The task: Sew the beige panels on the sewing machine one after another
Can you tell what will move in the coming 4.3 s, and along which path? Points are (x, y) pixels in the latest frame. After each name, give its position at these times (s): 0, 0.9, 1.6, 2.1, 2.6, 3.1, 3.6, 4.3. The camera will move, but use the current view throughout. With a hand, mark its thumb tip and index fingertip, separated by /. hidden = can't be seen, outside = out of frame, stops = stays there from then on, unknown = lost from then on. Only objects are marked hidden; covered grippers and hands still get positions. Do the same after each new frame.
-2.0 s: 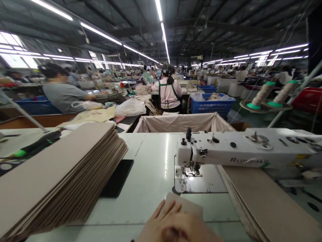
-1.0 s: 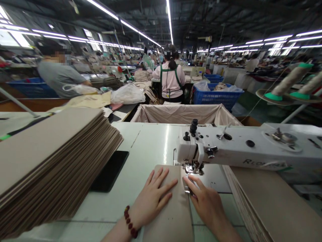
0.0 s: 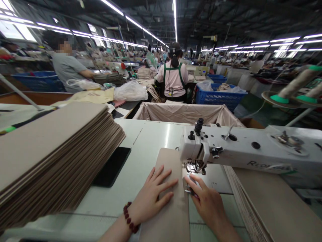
beige panel: (168, 187) (171, 166) (171, 150) (172, 145) (172, 145) (172, 142) (142, 188) (149, 210)
left hand: (170, 193)/(178, 180) (168, 218)/(179, 200) (174, 189)/(181, 175) (176, 178)/(181, 164) (176, 177)/(181, 164) (176, 178)/(179, 161) (150, 189)/(157, 175) outside
right hand: (197, 193)/(186, 178) (198, 195)/(186, 179) (199, 194)/(187, 179) (199, 194)/(187, 178) (199, 194)/(187, 179) (198, 193)/(187, 179) (202, 198)/(191, 185) outside/(207, 236)

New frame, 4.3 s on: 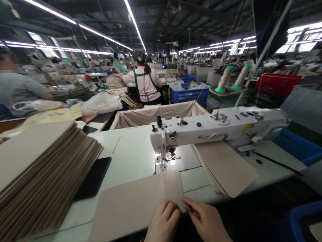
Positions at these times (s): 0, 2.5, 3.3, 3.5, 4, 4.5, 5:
beige panel: (138, 205) outside stops
beige panel: (225, 161) (159, 194) (155, 193) (155, 193) (154, 188) (152, 179) (152, 170)
left hand: (181, 218)/(183, 217) (156, 214)/(163, 196) (150, 185)/(155, 172) (150, 184)/(155, 172) (149, 184)/(154, 171) (149, 185)/(155, 173) (149, 186)/(155, 174)

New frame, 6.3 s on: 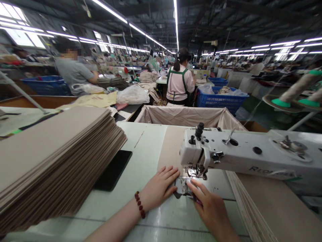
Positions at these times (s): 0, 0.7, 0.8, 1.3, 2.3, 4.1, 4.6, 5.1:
beige panel: (173, 149) (174, 148) (173, 148) (170, 150) (149, 221) hidden (48, 139) (48, 139)
beige panel: (280, 210) (280, 210) (280, 210) (280, 210) (280, 210) (280, 210) (280, 210) (186, 220)
left hand: (177, 188)/(182, 172) (177, 184)/(182, 169) (177, 184)/(182, 170) (175, 175)/(177, 163) outside unknown
right hand: (201, 200)/(188, 184) (200, 199)/(188, 183) (201, 200)/(188, 183) (200, 198)/(190, 183) outside/(209, 230) unknown

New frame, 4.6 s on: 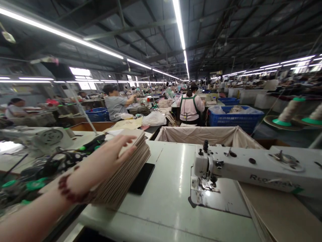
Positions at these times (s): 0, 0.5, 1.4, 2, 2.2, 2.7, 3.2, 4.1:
beige panel: (287, 216) (201, 221) (188, 215) (188, 210) (186, 205) (186, 196) (187, 186) (187, 167)
left hand: (135, 151)/(136, 144) outside/(202, 219) (184, 202)/(192, 192) (184, 201)/(190, 189) (185, 201)/(191, 190) (185, 203)/(191, 191) (185, 204)/(192, 194) (190, 203)/(196, 190)

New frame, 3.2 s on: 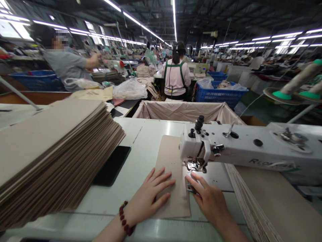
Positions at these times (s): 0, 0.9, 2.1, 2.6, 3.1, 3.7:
beige panel: (170, 171) (171, 150) (173, 141) (146, 184) (144, 224) (150, 217)
left hand: (167, 194)/(175, 181) (173, 192)/(180, 176) (176, 178)/(179, 162) (164, 170)/(166, 159) outside/(198, 236) outside
right hand: (200, 193)/(187, 177) (200, 193)/(188, 177) (200, 191)/(189, 176) (202, 195)/(191, 181) (222, 241)/(211, 226) outside/(214, 236)

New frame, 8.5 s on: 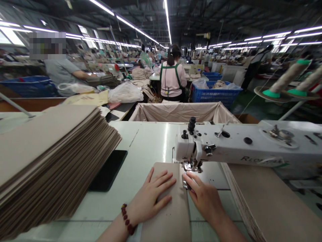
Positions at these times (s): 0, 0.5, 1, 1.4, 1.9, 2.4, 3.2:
beige panel: (167, 203) (166, 196) (165, 185) (167, 177) (168, 164) (168, 153) (168, 143)
left hand: (169, 197)/(177, 180) (168, 197)/(177, 183) (168, 198)/(177, 184) (168, 198)/(177, 184) (169, 199)/(177, 185) (171, 199)/(178, 181) (174, 184)/(177, 166)

